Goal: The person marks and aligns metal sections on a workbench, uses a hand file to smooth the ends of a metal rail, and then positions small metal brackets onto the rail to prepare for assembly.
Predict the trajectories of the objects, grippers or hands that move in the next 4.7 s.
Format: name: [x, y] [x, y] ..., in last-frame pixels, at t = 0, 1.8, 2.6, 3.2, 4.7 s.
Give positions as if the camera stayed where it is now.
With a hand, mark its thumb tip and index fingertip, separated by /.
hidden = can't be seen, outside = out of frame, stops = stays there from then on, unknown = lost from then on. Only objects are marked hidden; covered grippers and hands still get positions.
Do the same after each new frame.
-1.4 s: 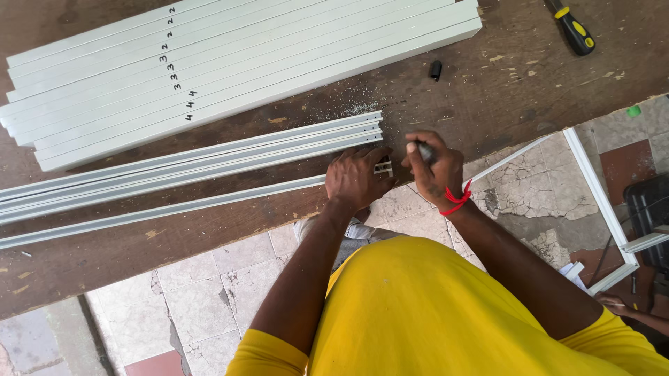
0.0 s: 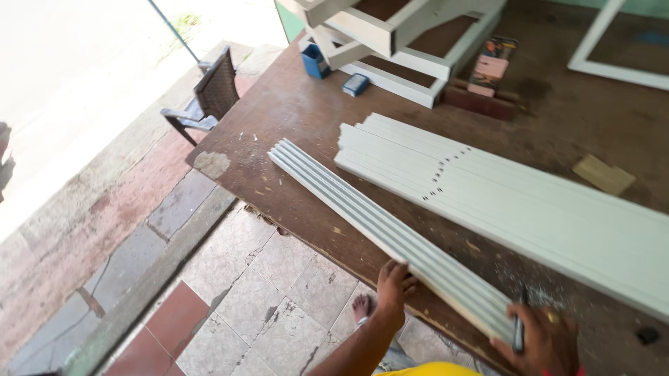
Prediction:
bundle of white metal rails marked 1: [392, 240] [269, 105] [274, 115] stops
bundle of white metal rails marked 2: [512, 178] [512, 178] [512, 178] [495, 184] [409, 260]
black marker pen: [521, 322] hidden [474, 316] [486, 346] [594, 375]
left hand: [405, 263]/[400, 260] [287, 126]/[263, 113] [367, 201]/[375, 182] [396, 171]/[430, 146] [361, 211]/[371, 178]
right hand: [495, 339]/[510, 308] [439, 262]/[444, 255] [453, 301]/[466, 296] [464, 328]/[478, 326] [564, 345]/[606, 361]

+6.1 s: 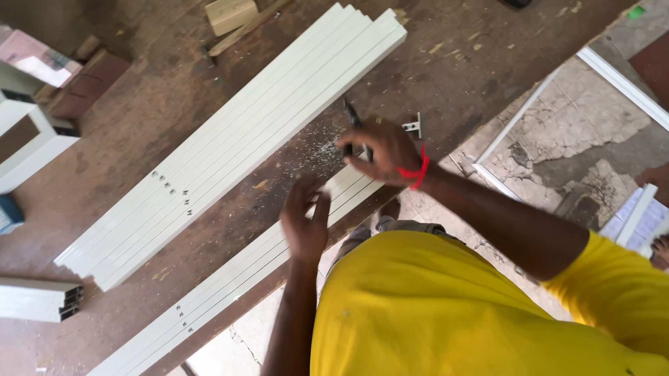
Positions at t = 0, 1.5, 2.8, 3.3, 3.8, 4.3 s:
bundle of white metal rails marked 2: [240, 274] [255, 256] [214, 271] stops
single white metal rail: hidden hidden [317, 234] [320, 226] [318, 230] [299, 241]
black marker pen: [356, 125] [343, 82] [342, 137] stops
left hand: [325, 192]/[315, 176] [352, 207]/[341, 190] [393, 183]/[384, 178] [389, 172]/[382, 166] [393, 183]/[379, 168] [394, 188]/[379, 156]
right hand: [350, 156]/[345, 141] [343, 75]/[347, 84] [422, 156]/[422, 171] [431, 127]/[431, 142] [476, 13]/[480, 3] [490, 175]/[471, 144]

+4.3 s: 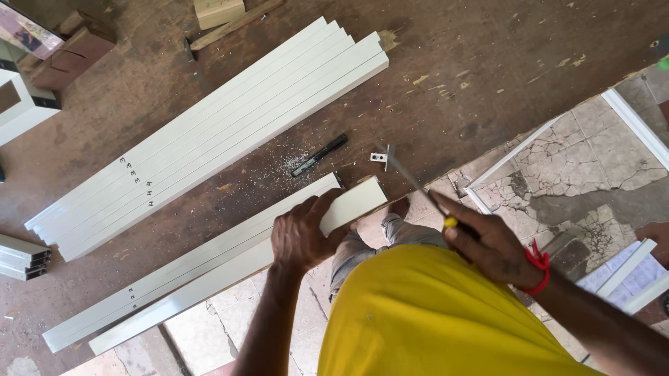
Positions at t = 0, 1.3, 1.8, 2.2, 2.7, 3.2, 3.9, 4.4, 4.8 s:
single white metal rail: [240, 268] [234, 269] [230, 270] [222, 270] [218, 270] [218, 274] [224, 276] [228, 284] [228, 277]
hand file with yellow and black handle: [437, 207] [400, 205] [399, 209] [395, 206] [398, 215] [387, 211] [382, 159] [407, 175] [397, 189]
left hand: [349, 225]/[338, 191] [344, 216]/[327, 185] [340, 212]/[324, 181] [331, 209]/[313, 178] [328, 208]/[310, 178] [331, 212]/[312, 181] [332, 225]/[323, 196] [335, 227]/[336, 221] [328, 225]/[307, 187]
right hand: [446, 230]/[436, 191] [418, 234]/[406, 197] [418, 238]/[403, 201] [412, 234]/[397, 196] [413, 240]/[400, 202] [405, 239]/[393, 200] [397, 189]/[389, 156] [415, 205]/[409, 170] [406, 211]/[397, 180]

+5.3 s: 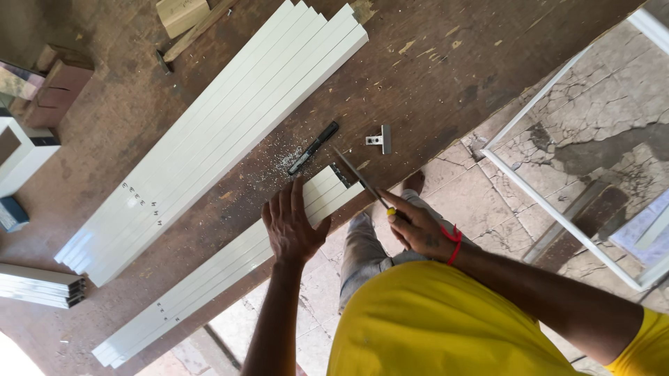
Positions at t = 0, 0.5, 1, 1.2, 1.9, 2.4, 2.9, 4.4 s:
bundle of white metal rails marked 2: [230, 266] [227, 270] [230, 277] [226, 277] [223, 279] [210, 285] [200, 289] [209, 282]
hand file with yellow and black handle: [376, 195] [363, 202] [370, 216] [353, 190] [349, 192] [375, 192] [374, 210] [322, 252]
left hand: [326, 216]/[297, 176] [335, 212]/[301, 177] [337, 219]/[307, 193] [334, 220]/[306, 195] [325, 217]/[298, 190] [322, 217]/[295, 187] [310, 230]/[280, 198] [292, 236]/[265, 208]
right hand: [390, 220]/[379, 191] [373, 229]/[366, 199] [381, 235]/[372, 206] [367, 214]/[360, 187] [363, 215]/[356, 185] [386, 217]/[380, 187] [384, 233]/[380, 204] [316, 272]/[328, 246]

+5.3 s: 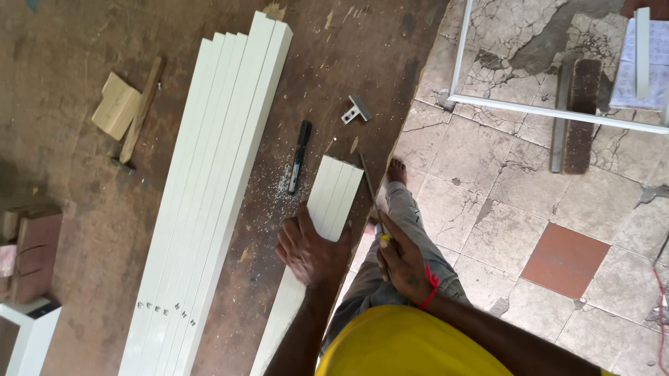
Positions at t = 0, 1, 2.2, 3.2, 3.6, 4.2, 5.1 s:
bundle of white metal rails marked 2: [296, 282] [297, 288] [296, 306] outside outside outside outside
hand file with yellow and black handle: [378, 216] [389, 206] [408, 89] [252, 336] outside outside outside
left hand: [347, 221]/[302, 205] [348, 226]/[303, 209] [367, 238]/[315, 213] outside outside outside outside
right hand: [380, 235]/[379, 207] [393, 226]/[393, 197] [395, 119]/[380, 106] [289, 332]/[261, 331] outside outside outside

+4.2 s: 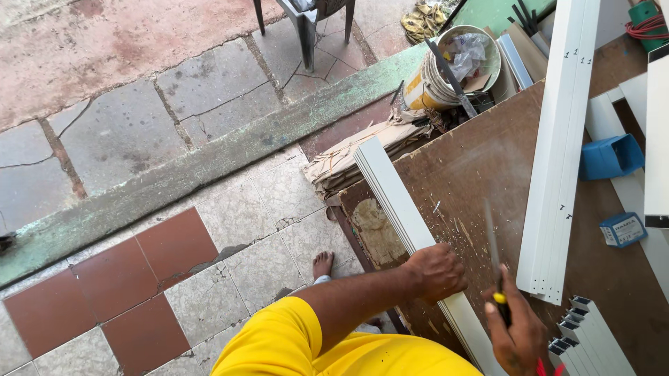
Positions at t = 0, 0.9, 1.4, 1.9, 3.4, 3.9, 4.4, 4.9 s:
bundle of white metal rails marked 2: [431, 261] [431, 273] [435, 277] [441, 280] [442, 286] [444, 305] [428, 300] [434, 309]
hand file with yellow and black handle: [497, 274] [398, 185] [399, 181] [406, 151] [485, 316] [453, 338] [456, 342] [449, 339]
left hand: [441, 296]/[445, 277] [458, 296]/[450, 296] [456, 301]/[444, 297] [455, 303]/[441, 296] [447, 282]/[442, 271] [435, 297]/[453, 281] [423, 307]/[446, 282] [339, 160]/[346, 149]
right hand: [493, 309]/[509, 274] [411, 211]/[400, 182] [417, 198]/[404, 176] [431, 159]/[409, 152] [477, 338]/[493, 332] [460, 359]/[471, 358] [451, 360]/[466, 357] [452, 364]/[473, 341]

